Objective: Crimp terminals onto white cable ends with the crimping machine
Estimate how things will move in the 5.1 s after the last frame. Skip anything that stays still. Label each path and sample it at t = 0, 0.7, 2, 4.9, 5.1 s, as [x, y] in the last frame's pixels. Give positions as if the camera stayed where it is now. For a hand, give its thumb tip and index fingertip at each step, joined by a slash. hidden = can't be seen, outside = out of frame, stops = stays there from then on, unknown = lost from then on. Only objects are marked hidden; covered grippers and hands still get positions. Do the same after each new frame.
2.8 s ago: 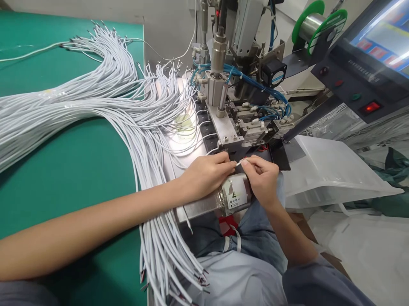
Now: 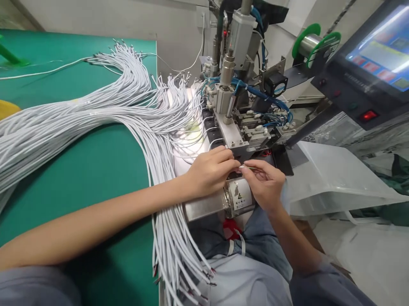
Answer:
white cable: [241, 167] [240, 165] [238, 165] [219, 157] [219, 157]
left hand: [234, 165]/[237, 167] [236, 165]/[238, 168] [235, 166]/[235, 168] [266, 246]/[253, 225] [233, 225]/[226, 217]
right hand: [243, 169]/[242, 164] [243, 165]/[240, 167] [242, 162]/[238, 167] [185, 229]/[179, 228] unknown

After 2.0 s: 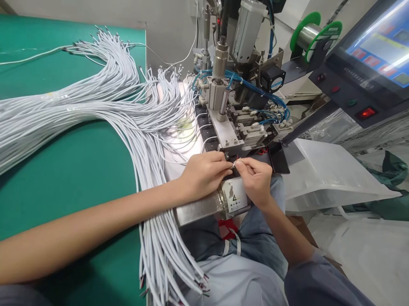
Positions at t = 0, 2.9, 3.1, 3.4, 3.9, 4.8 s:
bundle of white cables: [96, 113] [96, 113] [96, 113] [100, 119] [97, 120] [102, 121]
white cable: [233, 166] [213, 158] [213, 158] [213, 158] hidden hidden
left hand: [229, 167]/[229, 169] [261, 256]/[248, 231] [226, 232]/[219, 222] [164, 264]/[169, 239] [157, 291]/[169, 234] [142, 198]/[157, 176]
right hand: [237, 163]/[233, 169] [175, 236]/[168, 235] unknown

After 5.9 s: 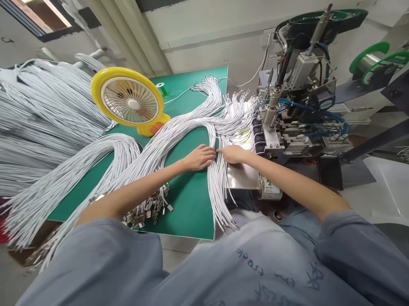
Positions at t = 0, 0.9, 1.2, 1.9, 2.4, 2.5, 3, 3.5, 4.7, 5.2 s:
white cable: hidden hidden hidden [287, 166] [282, 149] [282, 149] [277, 153] [278, 152] [274, 157] [274, 157]
left hand: [213, 162]/[216, 160] [235, 232]/[235, 223] [245, 232]/[232, 223] [282, 175]/[290, 171] [275, 157]/[284, 158] [275, 157]/[283, 159] [273, 160]/[275, 165] [272, 158]/[275, 161] [261, 163]/[272, 162] [262, 163]/[271, 161]
right hand: [224, 155]/[217, 153] [246, 204]/[251, 210] [262, 221]/[263, 230] [279, 174]/[277, 168] [282, 157]/[277, 157] [283, 157]/[277, 157] [279, 158]/[274, 161] [280, 157]/[275, 160] [277, 159]/[277, 162] [276, 158]/[277, 164]

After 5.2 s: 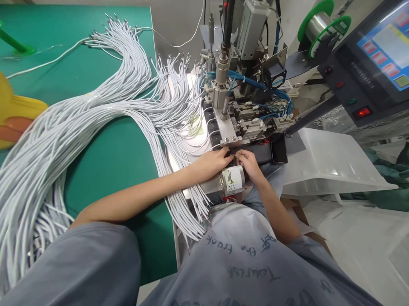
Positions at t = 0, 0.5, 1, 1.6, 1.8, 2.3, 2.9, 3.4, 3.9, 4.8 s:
white cable: [233, 156] [227, 159] [214, 133] [214, 133] [214, 133] [214, 133] hidden hidden hidden hidden
white cable: hidden hidden [202, 200] [233, 157] [232, 157] [230, 159] [229, 158] [229, 157] [233, 157] [232, 156]
left hand: [220, 161]/[230, 157] [212, 161]/[212, 165] [221, 160]/[220, 163] [230, 156]/[235, 157] [230, 156]/[236, 156] [231, 156]/[231, 159] [227, 152]/[226, 158] [227, 151]/[224, 156] [222, 157]/[225, 158] [224, 160]/[229, 158]
right hand: [235, 152]/[237, 158] [241, 152]/[242, 159] [211, 198]/[207, 196] [235, 155]/[236, 153] [237, 155]/[234, 154] [236, 155]/[233, 157] [234, 155]/[232, 158] [234, 153]/[231, 155] [238, 153]/[235, 155] [236, 156]/[236, 158]

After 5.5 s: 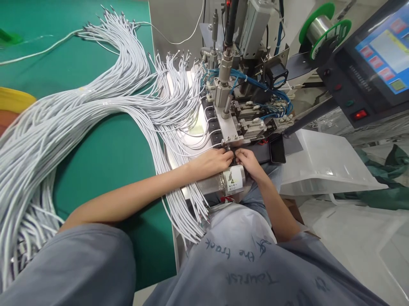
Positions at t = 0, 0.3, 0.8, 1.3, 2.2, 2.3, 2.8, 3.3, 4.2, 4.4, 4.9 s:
white cable: [233, 156] [230, 157] [213, 150] [213, 150] hidden hidden hidden hidden hidden hidden hidden
white cable: hidden hidden [206, 200] [236, 158] [234, 154] [234, 153] [233, 155] [233, 156] [233, 155] [230, 157] [220, 145]
left hand: [225, 160]/[227, 160] [215, 160]/[213, 166] [210, 153]/[212, 156] [235, 160]/[234, 158] [232, 156]/[231, 158] [231, 156]/[230, 158] [230, 154]/[229, 158] [223, 157]/[223, 160] [223, 160]/[229, 157] [218, 162]/[217, 165] [208, 155]/[214, 150]
right hand: [233, 151]/[237, 157] [235, 150]/[239, 157] [208, 204]/[206, 198] [239, 160]/[242, 151] [235, 154]/[234, 155] [235, 153]/[232, 154] [236, 153]/[234, 157] [238, 154]/[236, 156] [235, 152]/[236, 156] [234, 152]/[238, 160] [227, 184]/[226, 184]

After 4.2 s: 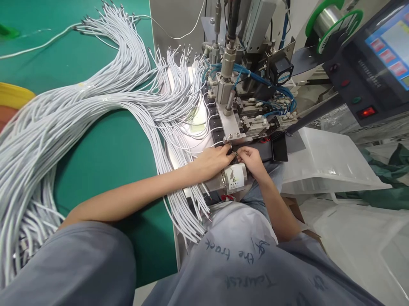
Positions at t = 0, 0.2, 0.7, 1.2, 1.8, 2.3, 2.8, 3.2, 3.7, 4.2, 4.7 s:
white cable: [235, 154] [231, 156] [222, 143] hidden hidden hidden hidden hidden hidden hidden hidden
white cable: hidden hidden hidden [238, 168] [237, 149] [233, 151] [233, 149] [233, 150] stops
left hand: [224, 158]/[230, 155] [219, 160]/[219, 163] [209, 153]/[215, 148] [237, 165]/[234, 165] [232, 151]/[236, 152] [232, 150]/[227, 156] [231, 150]/[226, 157] [230, 148]/[225, 153] [222, 155]/[224, 158] [226, 156]/[230, 157] [223, 158]/[224, 160]
right hand: [237, 151]/[237, 154] [235, 150]/[240, 158] [228, 183]/[227, 183] [235, 173]/[233, 171] [239, 150]/[236, 150] [236, 150]/[233, 151] [235, 149]/[230, 149] [237, 149]/[236, 158] [243, 152]/[239, 155] [237, 151]/[238, 155] [237, 149]/[240, 158]

